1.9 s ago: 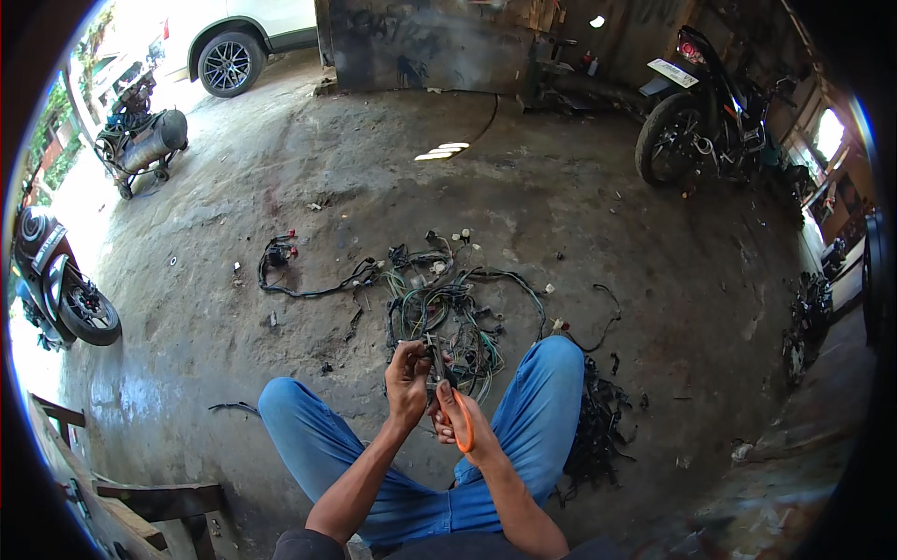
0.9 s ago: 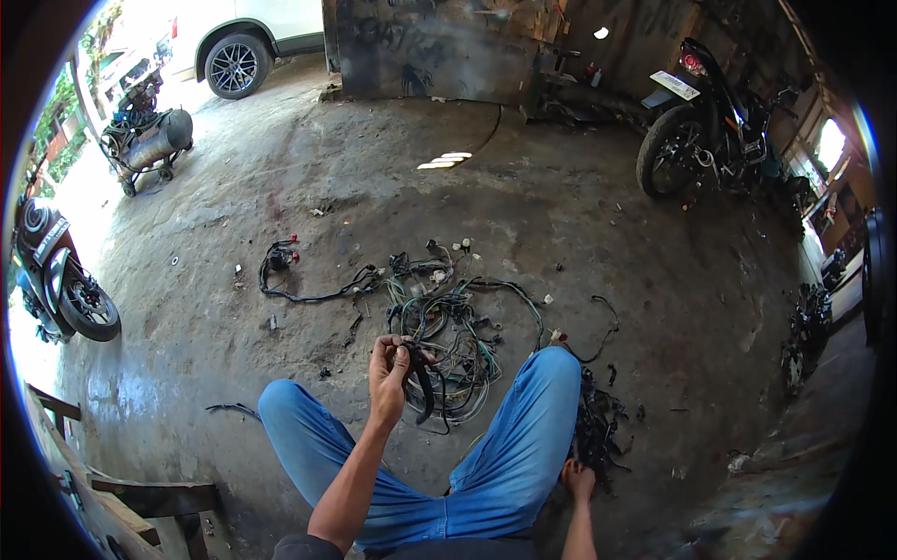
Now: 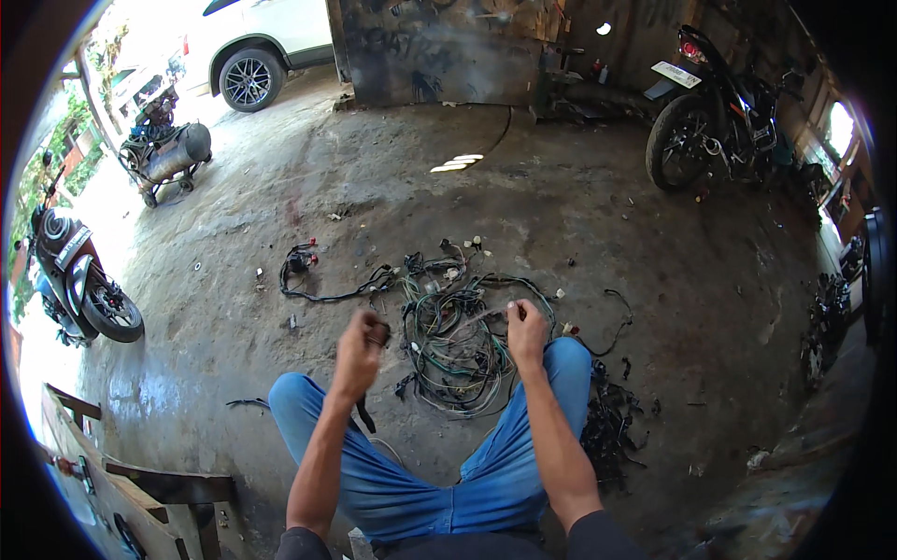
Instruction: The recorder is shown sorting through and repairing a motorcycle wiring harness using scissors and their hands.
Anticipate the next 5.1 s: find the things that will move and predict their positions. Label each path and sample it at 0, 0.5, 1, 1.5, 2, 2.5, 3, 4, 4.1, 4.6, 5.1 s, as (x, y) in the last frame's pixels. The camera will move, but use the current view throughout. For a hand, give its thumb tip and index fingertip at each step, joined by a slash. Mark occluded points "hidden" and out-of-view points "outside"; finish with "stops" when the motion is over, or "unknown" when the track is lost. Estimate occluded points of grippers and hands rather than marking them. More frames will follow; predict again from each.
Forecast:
black wire sleeve: (366, 392) (364, 352) (357, 350) stops
left hand: (377, 328)/(375, 324) (390, 333)/(377, 322) (422, 299)/(439, 299) (431, 307)/(442, 303) (416, 300)/(417, 290) (434, 315)/(436, 300) (401, 300)/(405, 290) (428, 310)/(420, 297) (436, 315)/(426, 301) (441, 319)/(431, 299) (426, 312)/(426, 298)
right hand: (500, 303)/(503, 308) (490, 292)/(485, 297) (488, 300)/(487, 299) (477, 307)/(470, 309) (461, 321)/(461, 313) (470, 314)/(467, 311) (444, 346)/(443, 343) (540, 271)/(532, 267) (532, 272)/(527, 267) (518, 300)/(517, 294) (515, 322)/(518, 317)

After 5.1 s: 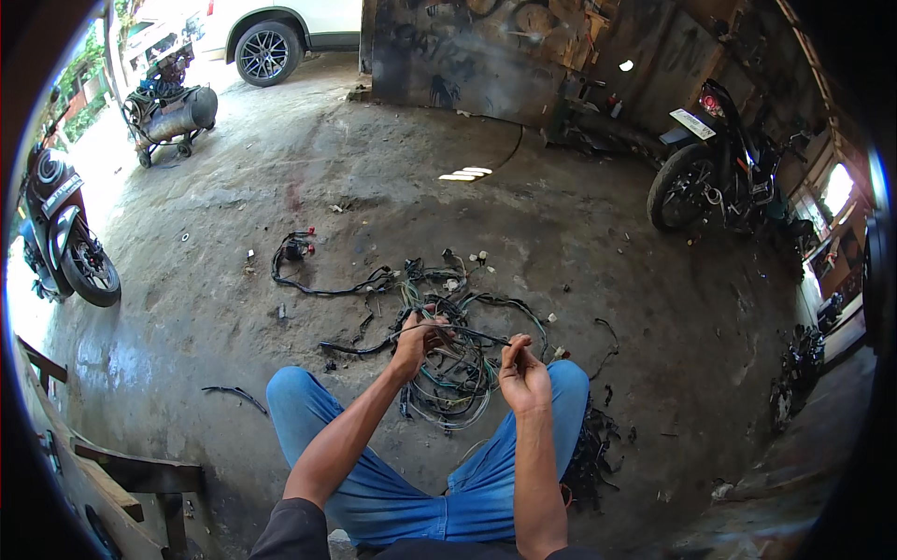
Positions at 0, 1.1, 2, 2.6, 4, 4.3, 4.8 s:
motorcycle wiring harness: (453, 358) (454, 359) (421, 177) (393, 84) (408, 140) (422, 194) (436, 257)
left hand: (432, 321)/(431, 307) (404, 318)/(414, 319) outside/(469, 8) unknown
right hand: (524, 342)/(528, 339) (358, 324)/(350, 317) (442, 321)/(446, 292) (334, 281)/(387, 222) (653, 270)/(664, 278) (654, 271)/(668, 284) (658, 277)/(675, 296)

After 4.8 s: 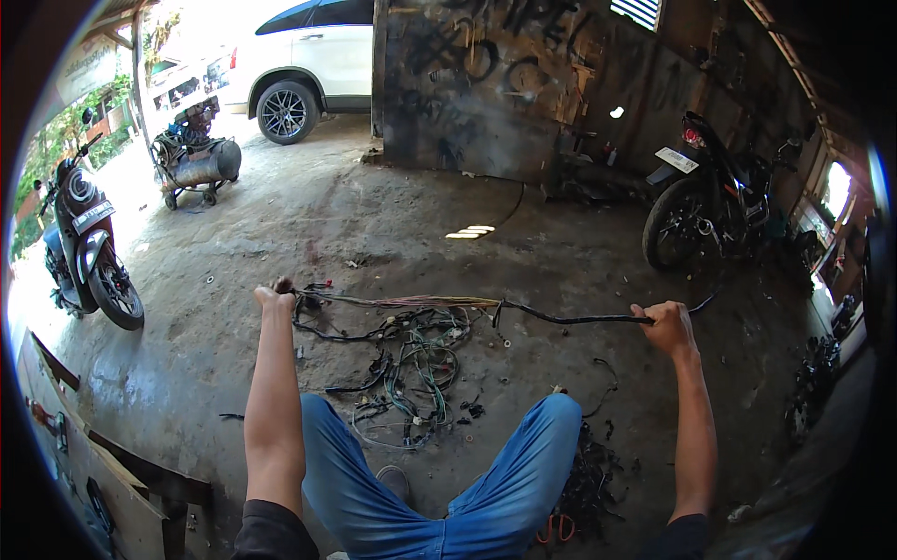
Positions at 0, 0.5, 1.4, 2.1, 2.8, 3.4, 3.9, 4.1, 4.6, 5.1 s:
motorcycle wiring harness: (435, 301) (426, 314) (409, 347) (430, 363) (421, 370) (431, 374) stops
left hand: (253, 283)/(268, 275) (265, 275)/(271, 273) (391, 311)/(404, 316) (423, 352)/(428, 343) (365, 326)/(342, 302) (388, 333)/(364, 304) (384, 333)/(361, 307) (387, 334)/(364, 307) (382, 335)/(364, 310) (388, 342)/(375, 310)
right hand: (635, 306)/(655, 322) (641, 311)/(651, 333) (483, 339)/(484, 312) (452, 324)/(442, 329) (491, 342)/(477, 345) (496, 354)/(481, 357) stops

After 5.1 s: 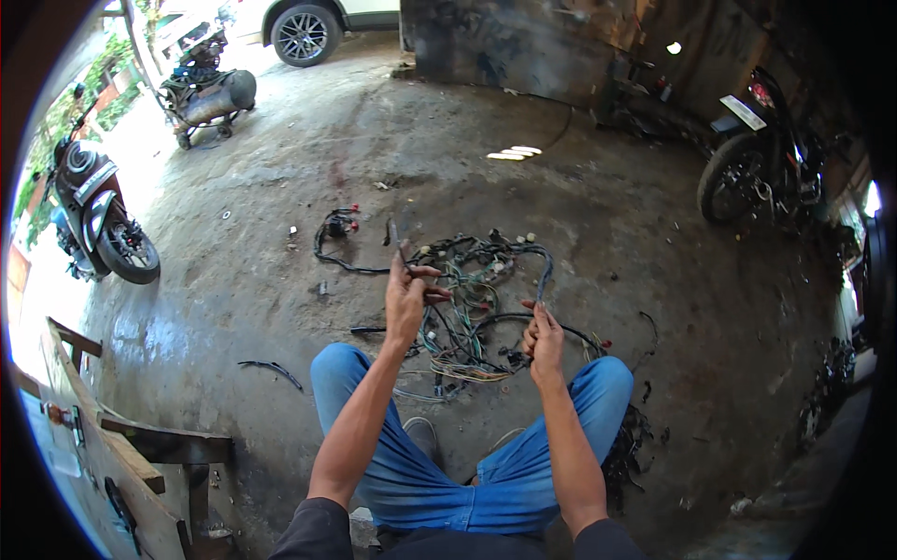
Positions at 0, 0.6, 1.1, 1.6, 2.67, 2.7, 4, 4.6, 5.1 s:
motorcycle wiring harness: (472, 329) (475, 328) (473, 325) (445, 325) (455, 331) (455, 332) (464, 324) (460, 325) (452, 321)
left hand: (422, 282)/(407, 244) (428, 283)/(412, 241) (414, 278)/(396, 240) (394, 263)/(410, 254) (409, 320)/(441, 336) (416, 321)/(445, 333) (447, 332)/(468, 318) (460, 348)/(476, 324) (461, 343)/(471, 321)
right hand: (542, 305)/(525, 306) (540, 305)/(521, 306) (539, 305)/(520, 303) (427, 292)/(414, 290) (458, 339)/(455, 324) (455, 341)/(453, 326) (571, 491)/(590, 484) (557, 374)/(556, 359) (471, 358)/(474, 350)

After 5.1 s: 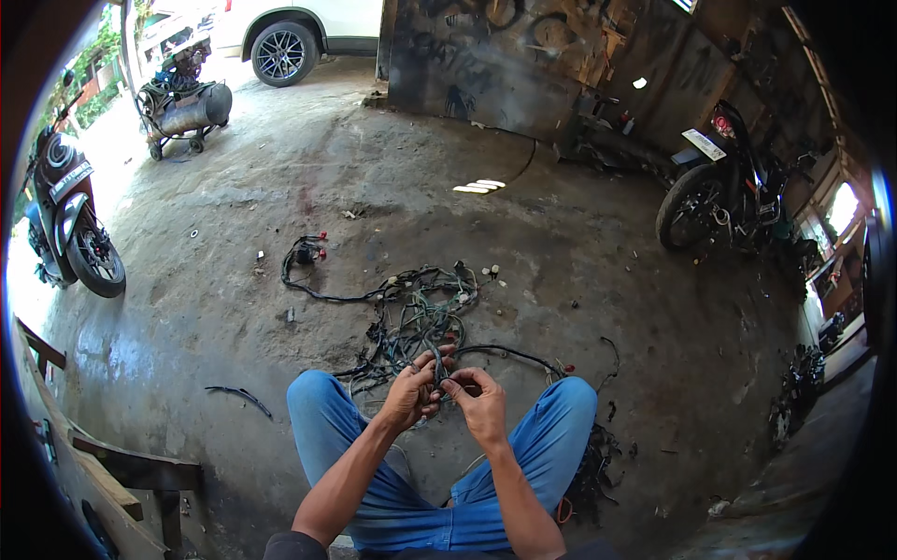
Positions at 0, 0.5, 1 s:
left hand: (437, 371)/(445, 349) (457, 375)/(459, 374) (445, 371)/(446, 377)
right hand: (447, 385)/(449, 377) (463, 353)/(469, 348) (473, 380)/(469, 367)

